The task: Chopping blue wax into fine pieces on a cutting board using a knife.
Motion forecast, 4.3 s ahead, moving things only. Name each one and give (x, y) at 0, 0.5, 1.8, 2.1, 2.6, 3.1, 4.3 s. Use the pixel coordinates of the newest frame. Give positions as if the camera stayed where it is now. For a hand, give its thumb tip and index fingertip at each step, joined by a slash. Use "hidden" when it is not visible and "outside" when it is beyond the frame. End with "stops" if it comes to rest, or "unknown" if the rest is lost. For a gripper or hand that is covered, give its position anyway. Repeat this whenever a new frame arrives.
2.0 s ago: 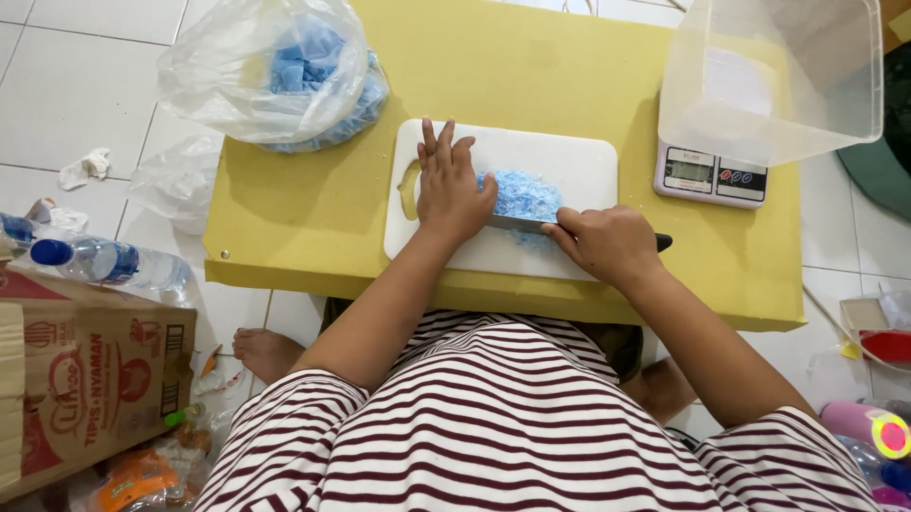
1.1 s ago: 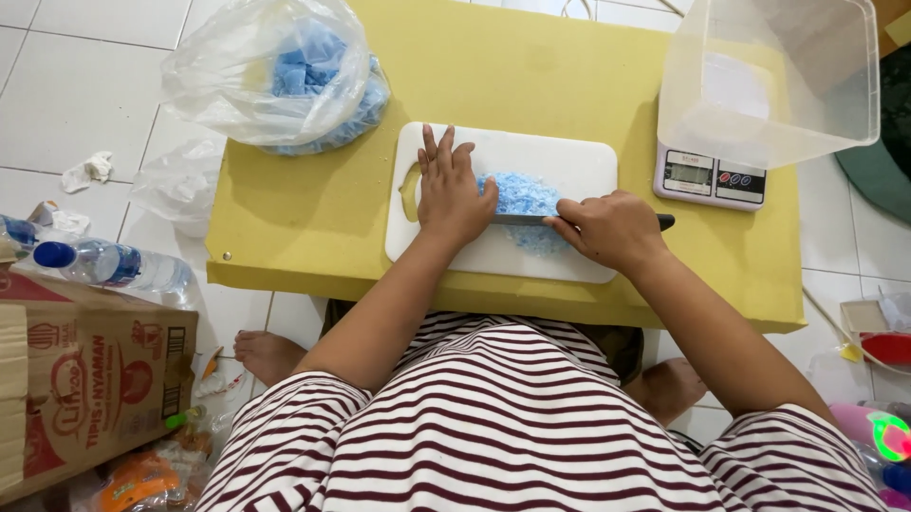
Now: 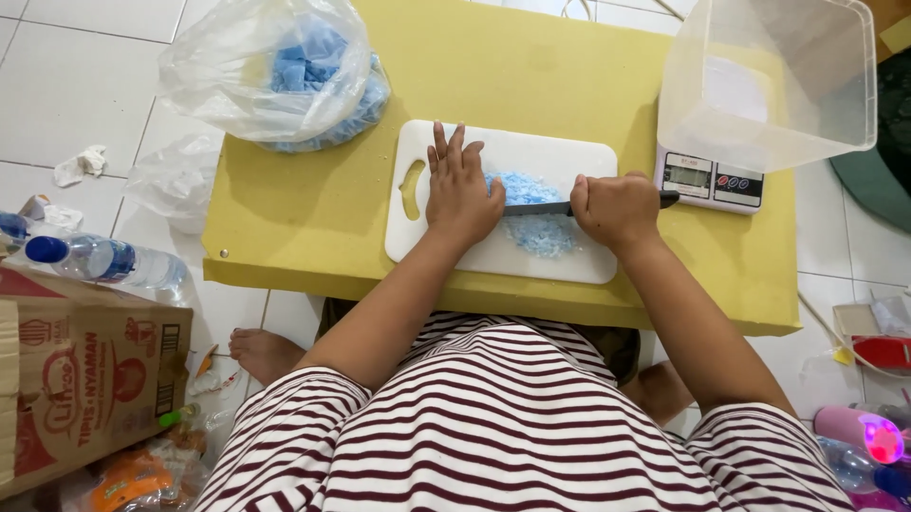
left hand: (495, 182)/(482, 148) (485, 188)/(480, 155) (476, 184)/(481, 150) (473, 186)/(480, 149) (472, 187)/(481, 149) (477, 177)/(483, 137) (470, 170)/(471, 134)
right hand: (581, 182)/(599, 214) (589, 173)/(602, 199) (587, 166)/(598, 193) (590, 165)/(601, 190) (590, 177)/(599, 202) (586, 189)/(596, 216) (583, 165)/(593, 192)

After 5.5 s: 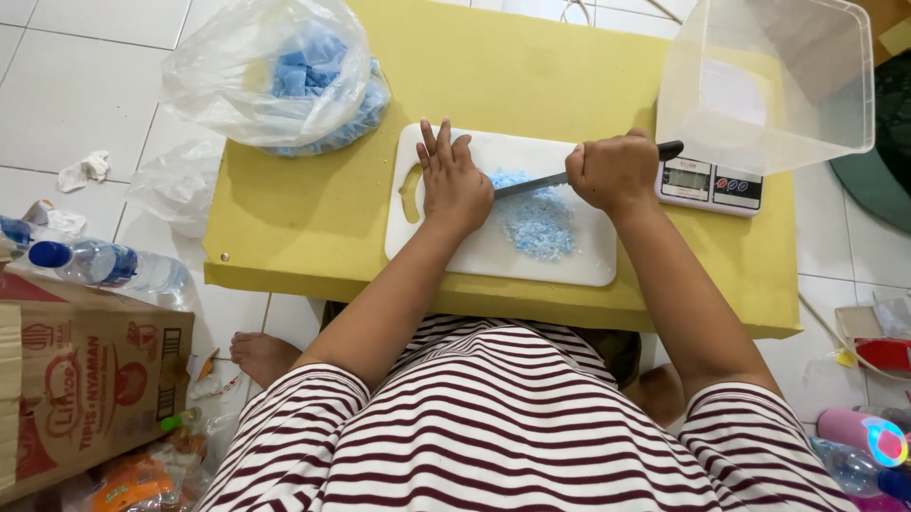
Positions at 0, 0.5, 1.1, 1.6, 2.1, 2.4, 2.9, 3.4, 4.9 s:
left hand: (468, 177)/(470, 141) (467, 169)/(467, 134) (462, 172)/(463, 139) (474, 161)/(463, 124) (481, 162)/(471, 128) (487, 159)/(477, 129) (511, 178)/(507, 176) (513, 174)/(509, 173) (518, 173)/(513, 172)
right hand: (581, 153)/(595, 176) (573, 155)/(586, 171) (574, 147)/(585, 172) (570, 155)/(583, 176) (569, 156)/(582, 184) (566, 155)/(578, 175) (564, 148)/(577, 169) (575, 147)/(586, 172) (575, 160)/(584, 186)

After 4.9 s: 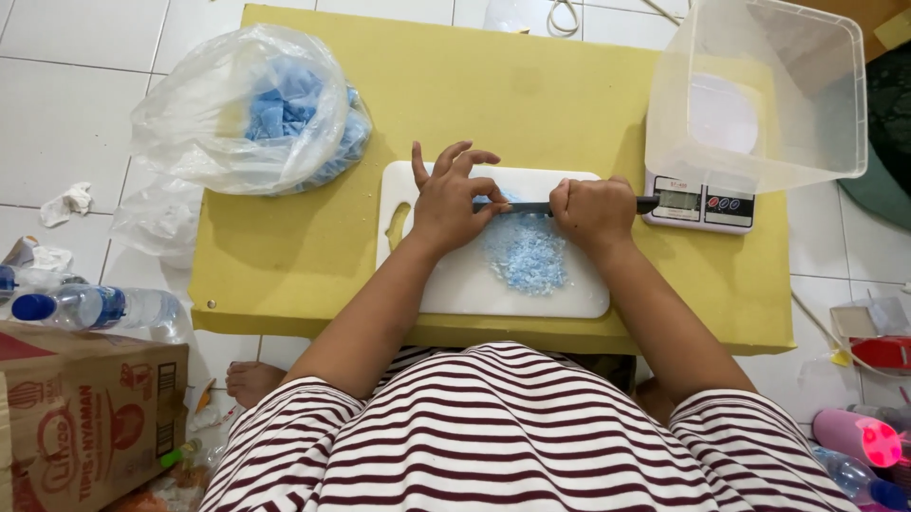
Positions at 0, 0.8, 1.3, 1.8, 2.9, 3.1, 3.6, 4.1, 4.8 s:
kitchen knife with red and black handle: (542, 208) (549, 211) (550, 218) (552, 226) (563, 287) (562, 287) (523, 271) (571, 292) (587, 222)
pile of chopped blue wax: (528, 252) (528, 252) (528, 252) (528, 252) (528, 252) (513, 231) stops
left hand: (506, 205)/(501, 206) (510, 206)/(503, 207) (514, 212)/(506, 211) (515, 215)/(508, 214) (398, 200)/(400, 186) (390, 200)/(393, 186) (377, 194)/(382, 184) stops
right hand: (565, 186)/(575, 210) (572, 185)/(583, 215) (573, 195)/(583, 225) (576, 202)/(583, 235) (578, 296)/(593, 290) (570, 295)/(587, 293) (528, 279)/(548, 276) (587, 297)/(602, 294) (600, 230)/(616, 227)

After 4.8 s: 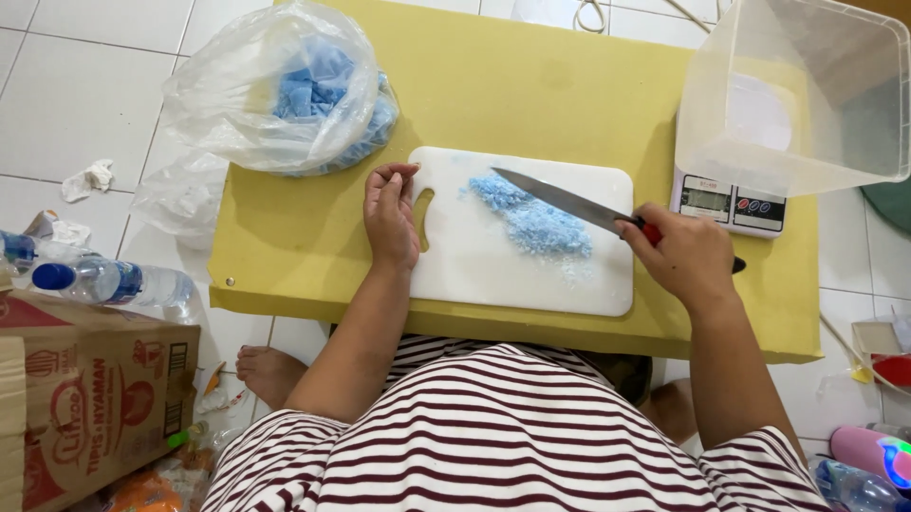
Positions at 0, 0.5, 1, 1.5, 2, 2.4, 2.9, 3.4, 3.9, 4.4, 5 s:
kitchen knife with red and black handle: (612, 219) (600, 265) (606, 273) (632, 284) (598, 252) (585, 169) (594, 203) (567, 184) (577, 234) (521, 266) (589, 249)
right hand: (625, 227)/(642, 226) (603, 284)/(619, 287) (605, 293)/(622, 288) (666, 293)/(653, 285) (619, 260)/(620, 245) (594, 180)/(603, 169) (611, 211)/(615, 201) (577, 187)/(585, 179) (589, 252)/(594, 241) (525, 282)/(540, 274) (592, 268)/(603, 258)

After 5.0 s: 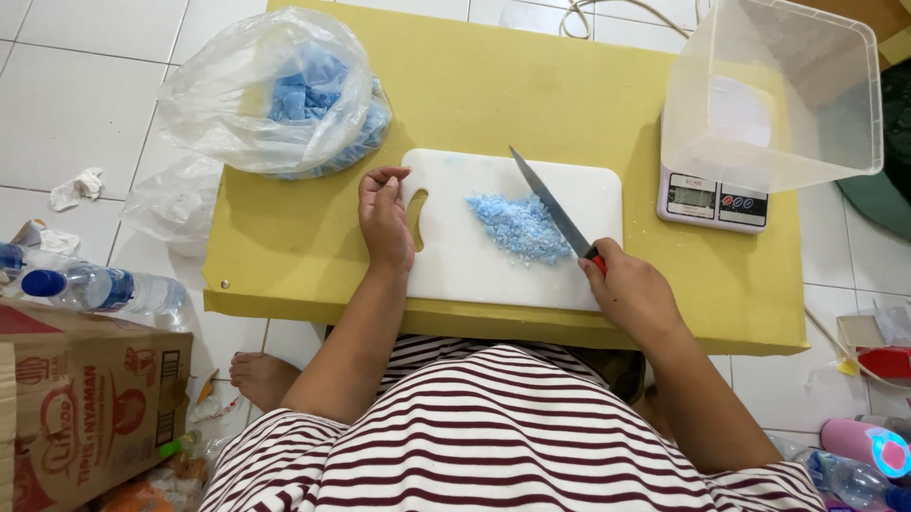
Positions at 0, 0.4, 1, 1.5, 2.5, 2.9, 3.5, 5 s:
kitchen knife with red and black handle: (581, 247) (556, 200) (531, 200) (522, 188) (515, 186) (521, 178) (536, 194) (550, 182)
left hand: (390, 182)/(392, 173) (428, 148)/(430, 136) (496, 197)/(496, 190) (490, 177)/(485, 160) (558, 195)/(560, 173) (567, 195)/(575, 173) (571, 216)/(574, 197) (448, 132)/(423, 108)
right hand: (584, 265)/(595, 256) (568, 206)/(579, 200) (553, 179)/(563, 171) outside outside outside (587, 217)/(589, 195) (567, 187)/(579, 184)

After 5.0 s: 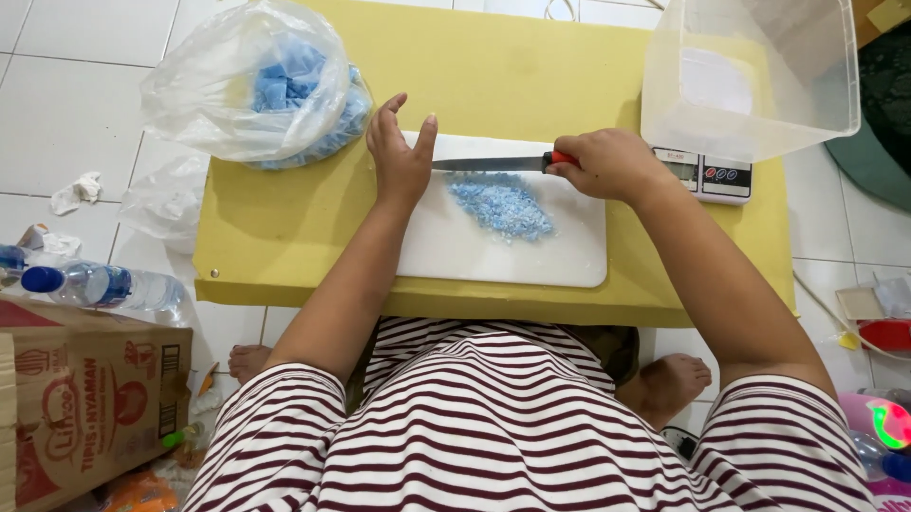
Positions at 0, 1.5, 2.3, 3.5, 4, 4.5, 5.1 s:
kitchen knife with red and black handle: (534, 164) (527, 177) (530, 176) (528, 192) (527, 195) (525, 205) (528, 205)
left hand: (429, 118)/(404, 96) (463, 148)/(465, 110) (469, 154)/(452, 117) (467, 144)/(454, 106) (464, 146)/(451, 109) (465, 146)/(452, 106) (468, 151)/(453, 114)
right hand: (550, 168)/(564, 165) (559, 156)/(571, 177) (561, 156)/(572, 179) (558, 174)/(567, 209) (557, 180)/(566, 211) (554, 191)/(562, 226) (545, 189)/(560, 225)

